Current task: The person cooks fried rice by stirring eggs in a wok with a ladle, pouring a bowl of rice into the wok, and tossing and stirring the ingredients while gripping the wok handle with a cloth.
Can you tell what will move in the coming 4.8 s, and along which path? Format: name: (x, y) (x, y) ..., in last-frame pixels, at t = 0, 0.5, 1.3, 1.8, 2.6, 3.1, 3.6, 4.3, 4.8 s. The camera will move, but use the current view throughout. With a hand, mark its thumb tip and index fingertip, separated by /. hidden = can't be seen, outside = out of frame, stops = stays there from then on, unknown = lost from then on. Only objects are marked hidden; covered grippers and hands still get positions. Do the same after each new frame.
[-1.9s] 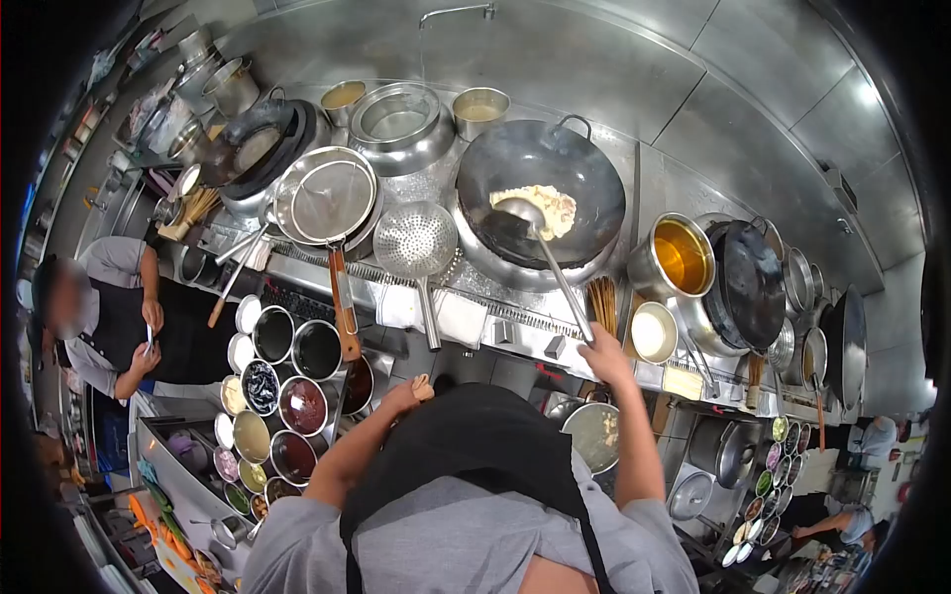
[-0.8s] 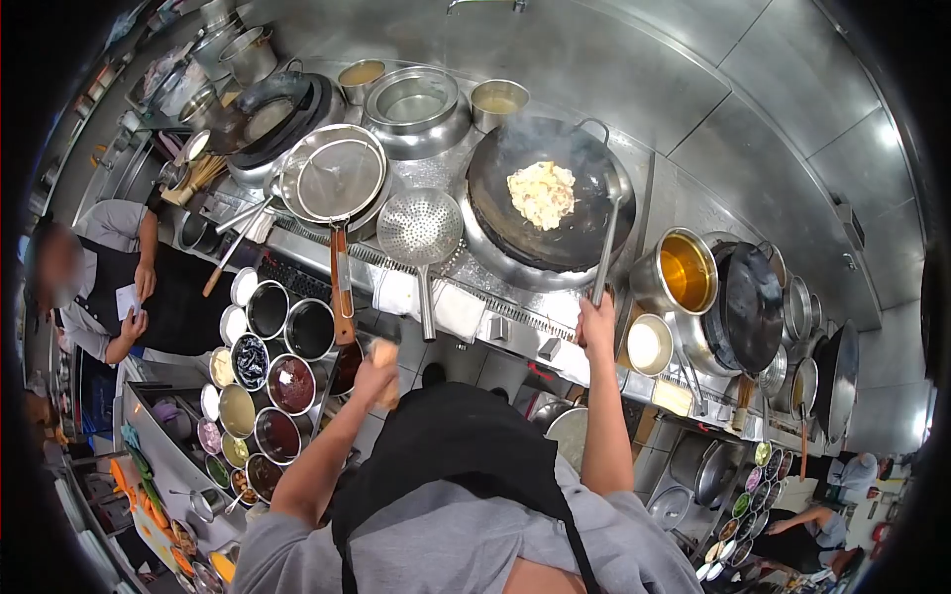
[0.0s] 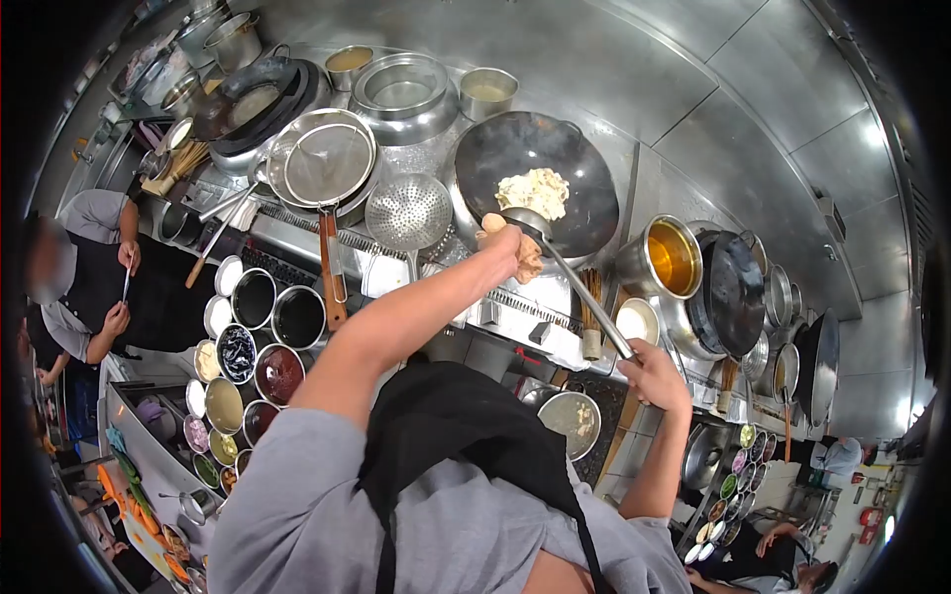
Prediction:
long steel ladle with wooden grip: (572, 279) (598, 228) (547, 237) (547, 237) (547, 237) (543, 226) (574, 237) (537, 219) (563, 266)
folded orange cloth: (516, 249) (491, 283) (457, 318) (386, 435) (463, 297) (434, 309) (414, 310) (441, 299) (481, 264)
left hand: (514, 230)/(512, 232) (499, 269)/(497, 271) (466, 297)/(477, 303) (383, 416)/(381, 406) (424, 276)/(447, 268) (443, 293)/(452, 296) (422, 300)/(430, 299) (447, 288)/(456, 288) (472, 229)/(488, 244)
right hand: (622, 365)/(622, 359) (602, 327)/(602, 315) (516, 366)/(510, 363) (527, 386)/(536, 363) (493, 294)/(494, 272) (543, 290)/(553, 280) (549, 299)/(547, 297) (558, 295)/(561, 290) (599, 353)/(604, 353)

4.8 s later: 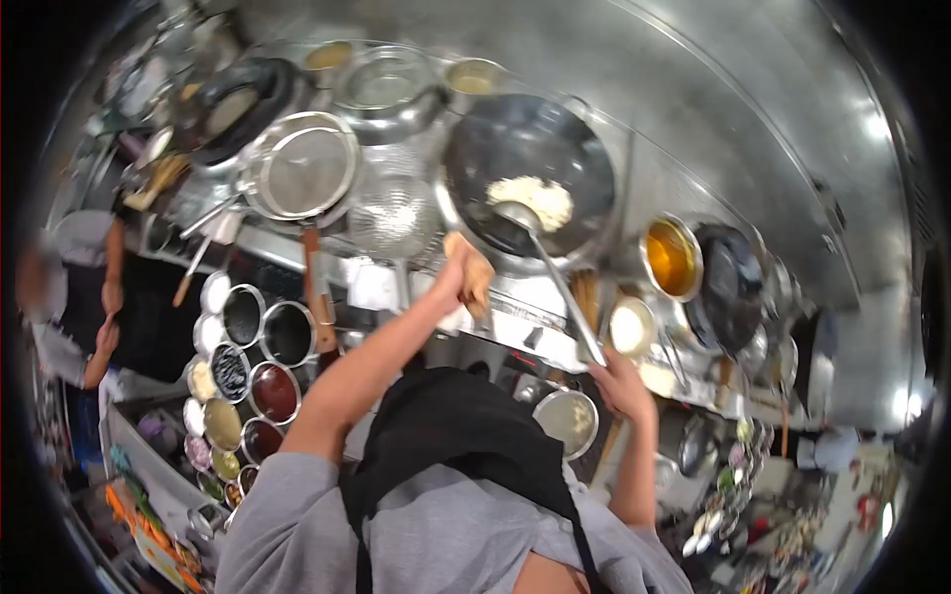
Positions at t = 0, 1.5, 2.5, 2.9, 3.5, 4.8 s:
long steel ladle with wooden grip: (557, 279) (619, 222) (543, 244) (543, 244) (543, 244) (573, 288)
black wok with loop handles: (529, 177) (530, 175) (533, 177) (533, 177) (533, 177) (523, 196)
folded orange cloth: (471, 275) (499, 253) (407, 392) (428, 361) (468, 334) (514, 267)
left hand: (460, 239)/(478, 253) (503, 238)/(506, 242) (421, 383)/(411, 364) (409, 338)/(420, 329) (482, 313)/(492, 307) (520, 246)/(529, 252)
right hand: (595, 369)/(599, 367) (592, 300)/(595, 295) (524, 364)/(520, 366) (488, 358)/(483, 352) (503, 315)/(504, 296) (617, 359)/(622, 343)

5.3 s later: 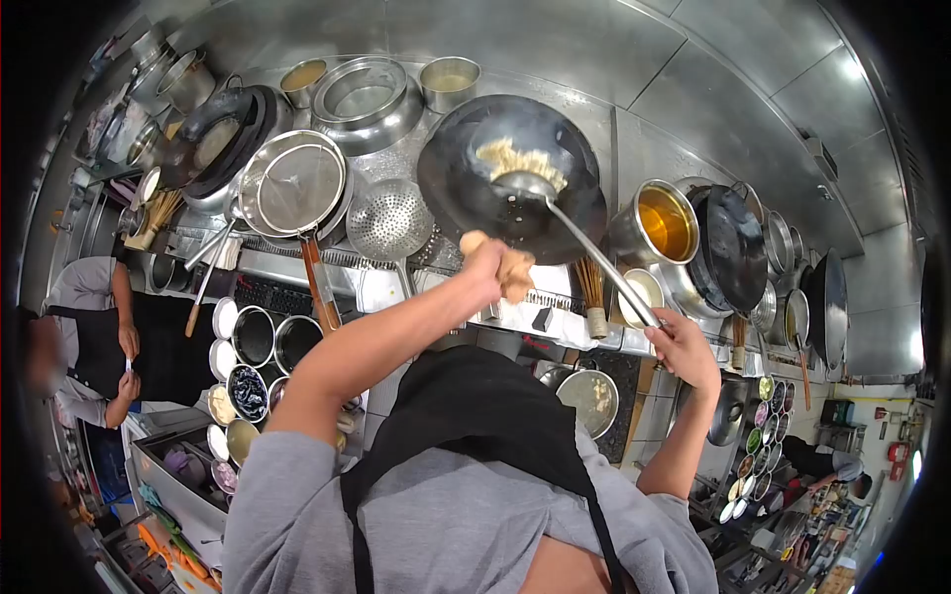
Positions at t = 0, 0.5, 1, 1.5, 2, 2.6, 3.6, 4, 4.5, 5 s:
long steel ladle with wooden grip: (585, 242) (611, 200) (539, 207) (520, 218) (562, 218) (590, 209) (534, 237) stops
folded orange cloth: (505, 266) (494, 255) (499, 236) (501, 233) (475, 284) (477, 283) (417, 411) (403, 524) (399, 580) outside
left hand: (508, 249)/(518, 251) (496, 241)/(500, 242) (500, 220)/(504, 223) (499, 220)/(503, 222) (478, 271)/(484, 273) (483, 268)/(487, 272) (410, 390)/(425, 382) (389, 521)/(382, 503) outside/(381, 578) outside
right hand: (648, 330)/(646, 317) (618, 301)/(619, 292) (548, 293)/(550, 282) (528, 279)/(528, 273) (584, 302)/(595, 283) (619, 292)/(620, 270) (528, 365)/(530, 344) (531, 371)/(530, 349) (401, 576)/(383, 568) (405, 585)/(397, 579)

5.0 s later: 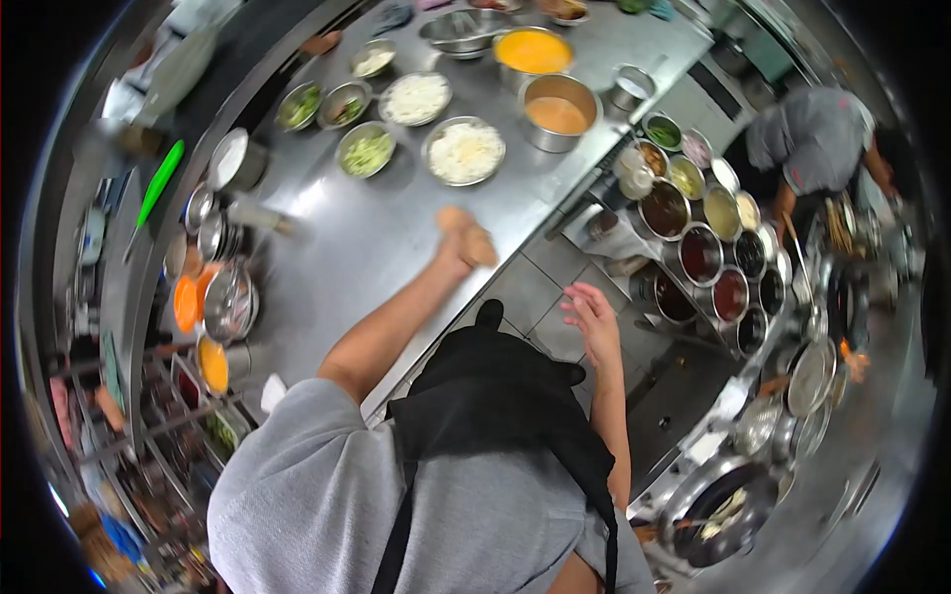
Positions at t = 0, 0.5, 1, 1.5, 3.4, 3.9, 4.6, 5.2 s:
long steel ladle with wooden grip: (701, 521) (701, 521) (715, 529) (691, 578) (713, 559) (740, 550) (742, 556) (751, 575)
folded orange cloth: (468, 238) (477, 246) (718, 425) (772, 528) (583, 245) (745, 454) (778, 468) (785, 468)
steel rice bowl: (464, 151) (514, 203) (747, 439) hidden (478, 208) hidden hidden hidden
left hand: (472, 213)/(476, 225) (492, 219)/(471, 236) (733, 427)/(729, 422) (768, 523)/(778, 522) (601, 236)/(601, 247) (754, 464)/(748, 458) (785, 478)/(773, 480) (792, 478)/(784, 475)
right hand: (577, 303)/(576, 288) (588, 493)/(581, 487) (716, 541)/(712, 540) (686, 565)/(686, 566) (703, 589)/(708, 590) (762, 567)/(755, 570) outside outside

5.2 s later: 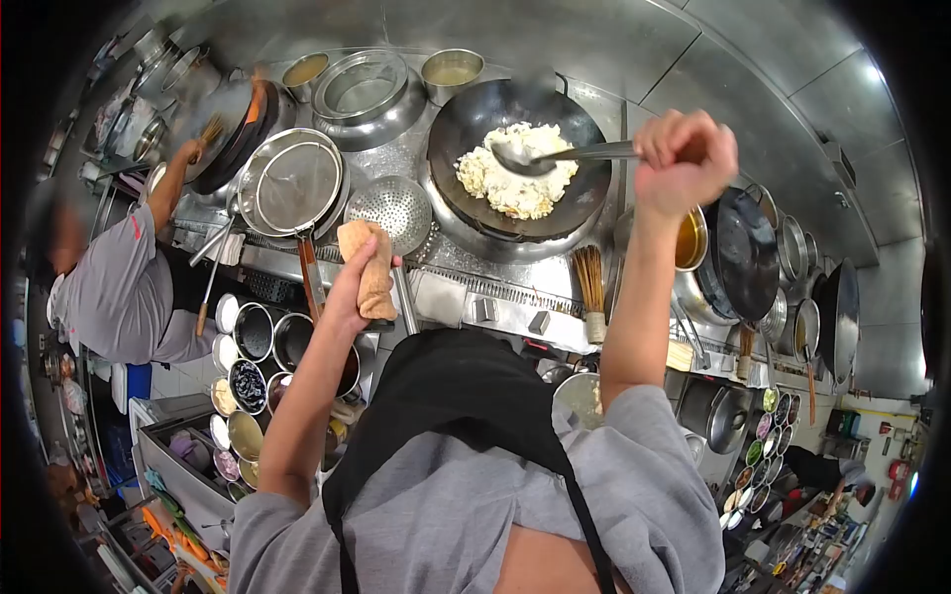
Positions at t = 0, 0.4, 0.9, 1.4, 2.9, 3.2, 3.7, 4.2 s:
long steel ladle with wooden grip: (580, 153) (583, 175) (608, 201) (540, 184) (603, 121) (577, 162) (579, 139) (550, 158)
folded orange cloth: (369, 269) (384, 300) (364, 302) (490, 238) (483, 238) (443, 303) (449, 366) (473, 300)
left hand: (372, 238)/(383, 240) (386, 272)/(398, 272) (366, 274)/(378, 274) (491, 210)/(502, 223) (492, 220)/(499, 233) (454, 291)/(461, 293) (464, 358)/(452, 339) (479, 293)/(480, 282)
right hand: (722, 130)/(681, 148) (687, 156)/(667, 179) (732, 199)/(705, 217) (642, 164)/(616, 186) (896, 237)/(818, 203) (709, 135)/(676, 149) (678, 161)/(647, 164) (590, 138)/(584, 148)

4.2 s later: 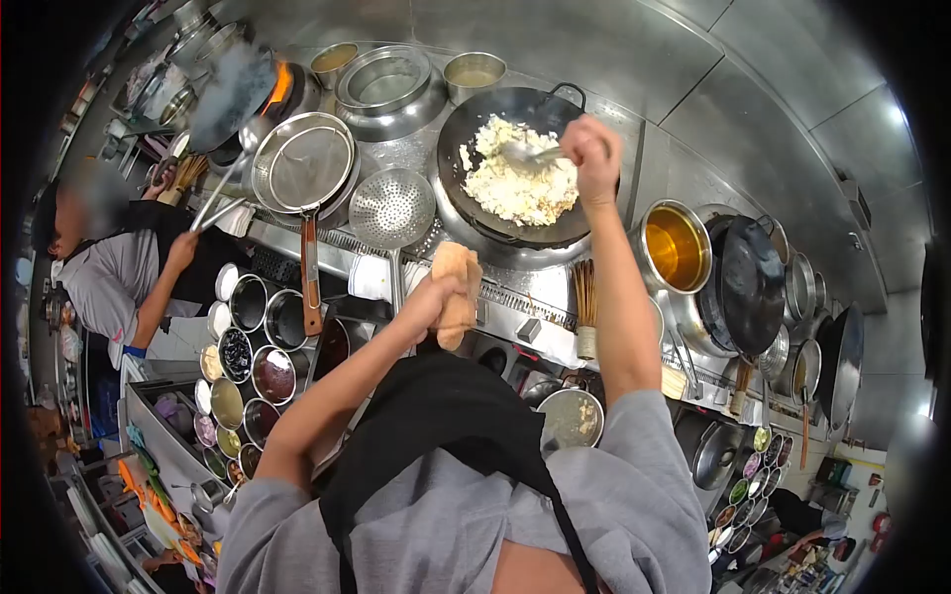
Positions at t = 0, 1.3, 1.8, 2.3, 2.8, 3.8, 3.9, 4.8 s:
long steel ladle with wooden grip: (542, 154) (500, 167) (517, 117) (558, 111) (481, 139) (484, 177) (489, 168) (527, 181)
black wok with loop handles: (523, 166) (492, 204) (491, 187) (498, 162) (500, 158) (500, 158) (511, 163) (478, 183)
folded orange cloth: (456, 293) (440, 322) (448, 296) (477, 239) (400, 287) (460, 243) (483, 238) (477, 288)
left hand: (462, 286)/(466, 276) (452, 312)/(450, 314) (458, 279)/(453, 286) (487, 220)/(491, 234) (410, 279)/(422, 276) (461, 215)/(475, 225) (489, 213)/(500, 224) (487, 268)/(484, 271)
right hand: (584, 137)/(579, 148) (578, 135)/(570, 155) (649, 25)/(627, 61) unknown

